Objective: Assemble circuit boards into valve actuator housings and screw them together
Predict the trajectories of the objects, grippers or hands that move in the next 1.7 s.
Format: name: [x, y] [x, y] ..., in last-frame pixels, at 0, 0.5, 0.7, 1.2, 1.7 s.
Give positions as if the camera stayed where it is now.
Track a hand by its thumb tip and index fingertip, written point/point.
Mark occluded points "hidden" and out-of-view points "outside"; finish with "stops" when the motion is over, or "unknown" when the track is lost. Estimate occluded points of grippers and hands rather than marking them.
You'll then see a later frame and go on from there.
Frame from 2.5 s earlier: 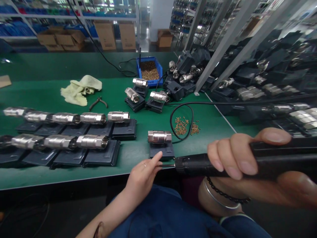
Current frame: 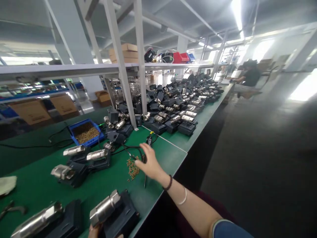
dark actuator housing with silver valve: [146, 182] [159, 168] [178, 142] [178, 141] [175, 143]
right hand: [132, 164]/[135, 149] [152, 160]/[154, 147] [174, 135]/[176, 129] [173, 144]/[176, 135] [169, 152]/[171, 151]

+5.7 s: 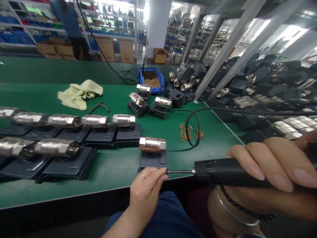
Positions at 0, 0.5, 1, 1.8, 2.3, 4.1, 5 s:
black electric screwdriver: hidden hidden [250, 176] [234, 130] [252, 111] hidden [167, 93]
dark actuator housing with silver valve: [153, 153] [153, 153] [153, 153] [154, 156] [158, 159] [166, 160] [167, 160]
left hand: [164, 174]/[166, 170] [168, 177]/[164, 182] [167, 178]/[161, 177] [154, 172]/[147, 147] [157, 173]/[151, 150] [160, 171]/[144, 147] [167, 177]/[146, 145]

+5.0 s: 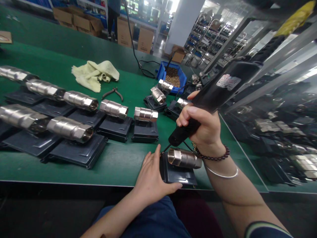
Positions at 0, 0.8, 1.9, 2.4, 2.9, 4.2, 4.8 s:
black electric screwdriver: [213, 98] [197, 97] outside hidden hidden hidden [266, 145]
dark actuator housing with silver valve: [180, 167] [180, 167] [174, 156] [181, 158] [181, 158] [174, 158] [169, 160]
left hand: [177, 184]/[158, 145] [174, 183]/[159, 144] [166, 167]/[153, 145] [206, 191]/[201, 179] [200, 192]/[193, 194] [165, 176]/[167, 149] [168, 185]/[165, 164]
right hand: [187, 110]/[189, 100] [179, 119]/[169, 100] [273, 143]/[289, 133] unknown

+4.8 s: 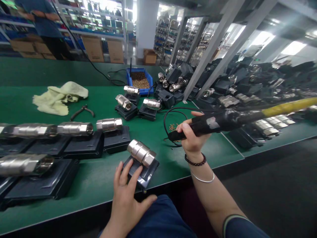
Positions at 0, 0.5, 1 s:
dark actuator housing with silver valve: [141, 163] [139, 157] [139, 157]
left hand: [147, 187]/[138, 168] [152, 183]/[152, 175] [161, 186]/[160, 181]

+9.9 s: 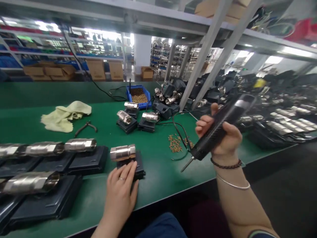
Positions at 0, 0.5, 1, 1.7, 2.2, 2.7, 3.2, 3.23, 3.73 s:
black electric screwdriver: [220, 127] [217, 139] [239, 175] [238, 178] [217, 155] [203, 150] [197, 141] [196, 139] [218, 129]
dark actuator housing with silver valve: [127, 162] [150, 172] [149, 172] [149, 172] [151, 172] [151, 172] [151, 172] [151, 173] [150, 175]
left hand: [134, 176]/[137, 163] [156, 192]/[160, 181] [171, 199]/[172, 195] [168, 204]/[168, 198] [150, 190]/[142, 163] [150, 191]/[142, 164] [150, 191]/[142, 164] [150, 191]/[142, 164] [146, 189]/[140, 166]
right hand: [216, 122]/[205, 110] [198, 139]/[205, 127] [261, 171]/[252, 140] [251, 175]/[247, 146] [193, 166]/[192, 142] [188, 162]/[187, 138] [170, 163]/[166, 134] [171, 163]/[167, 132] [197, 130]/[206, 119]

